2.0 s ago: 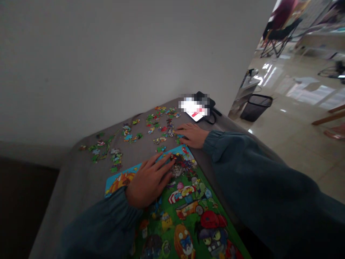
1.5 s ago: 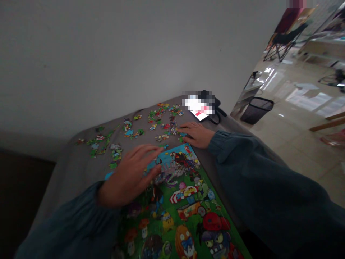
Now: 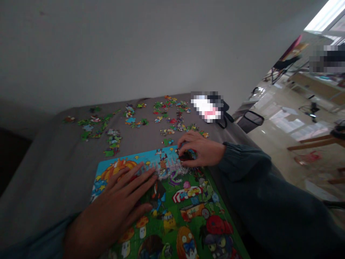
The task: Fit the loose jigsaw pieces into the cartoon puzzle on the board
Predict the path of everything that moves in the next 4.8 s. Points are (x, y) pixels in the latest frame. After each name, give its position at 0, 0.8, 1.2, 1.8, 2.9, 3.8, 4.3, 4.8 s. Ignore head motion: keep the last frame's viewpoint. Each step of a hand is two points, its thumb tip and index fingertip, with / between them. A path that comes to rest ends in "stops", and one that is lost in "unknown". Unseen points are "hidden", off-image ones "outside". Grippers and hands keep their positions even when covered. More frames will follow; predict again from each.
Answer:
green and blue jigsaw piece: (168, 142) (168, 142) (168, 142) (168, 142) (168, 142) (168, 142) (168, 142) (175, 159)
left hand: (151, 205)/(161, 178) (152, 205)/(161, 179) (150, 203)/(159, 175) (144, 199)/(154, 173) (146, 199)/(154, 173) (126, 176)/(130, 155) (120, 171)/(126, 152) (131, 188)/(140, 170)
right hand: (182, 165)/(181, 159) (182, 166)/(177, 161) (183, 165)/(176, 158) (181, 166)/(174, 161) (180, 166)/(173, 160) (181, 139)/(175, 135) (171, 143)/(170, 140) (177, 161)/(172, 160)

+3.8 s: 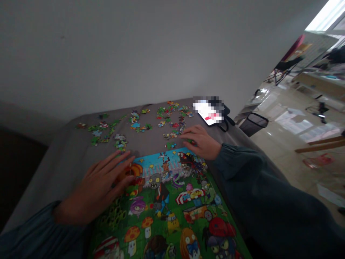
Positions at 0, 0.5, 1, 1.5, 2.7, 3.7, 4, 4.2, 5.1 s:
green and blue jigsaw piece: (171, 145) (171, 146) (177, 162) (176, 159) (175, 178) (166, 196) (166, 198) stops
left hand: (132, 179)/(135, 159) (126, 174)/(132, 156) (137, 190)/(145, 173) (129, 180)/(137, 168) (134, 182)/(141, 169) (136, 185)/(145, 173) stops
right hand: (183, 143)/(178, 139) (174, 147)/(173, 144) (179, 163)/(175, 163) (179, 159)/(174, 155) (179, 178)/(175, 177) (171, 195)/(168, 196) (173, 204)/(173, 205) (173, 201)/(167, 199) (176, 213)/(162, 199)

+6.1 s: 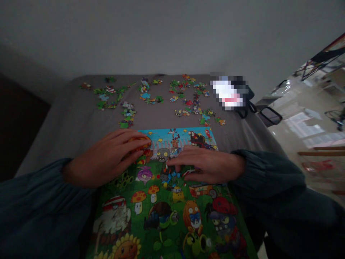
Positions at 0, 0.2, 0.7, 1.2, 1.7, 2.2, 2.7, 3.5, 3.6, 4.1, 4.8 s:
gray zombie face jigsaw piece: (178, 113) (178, 113) (178, 113) (178, 113) (178, 113) (178, 116) (177, 118) (162, 155) stops
left hand: (144, 155)/(152, 146) (145, 155)/(153, 146) (145, 155)/(152, 146) (143, 155)/(152, 145) (141, 152)/(148, 140) (141, 150)/(148, 140) (140, 149)/(150, 142) (150, 163)/(161, 159) (151, 164)/(162, 160) (141, 147)/(147, 141) (125, 124)/(125, 117)
right hand: (184, 178)/(165, 168) (182, 174)/(163, 172) (180, 183)/(171, 181) (182, 181)/(173, 183) (193, 116)/(186, 108) (181, 118)/(178, 114) (181, 123)/(181, 118) (167, 160)/(165, 158) (167, 161)/(166, 160) (168, 164)/(168, 160) (178, 148)/(170, 148)

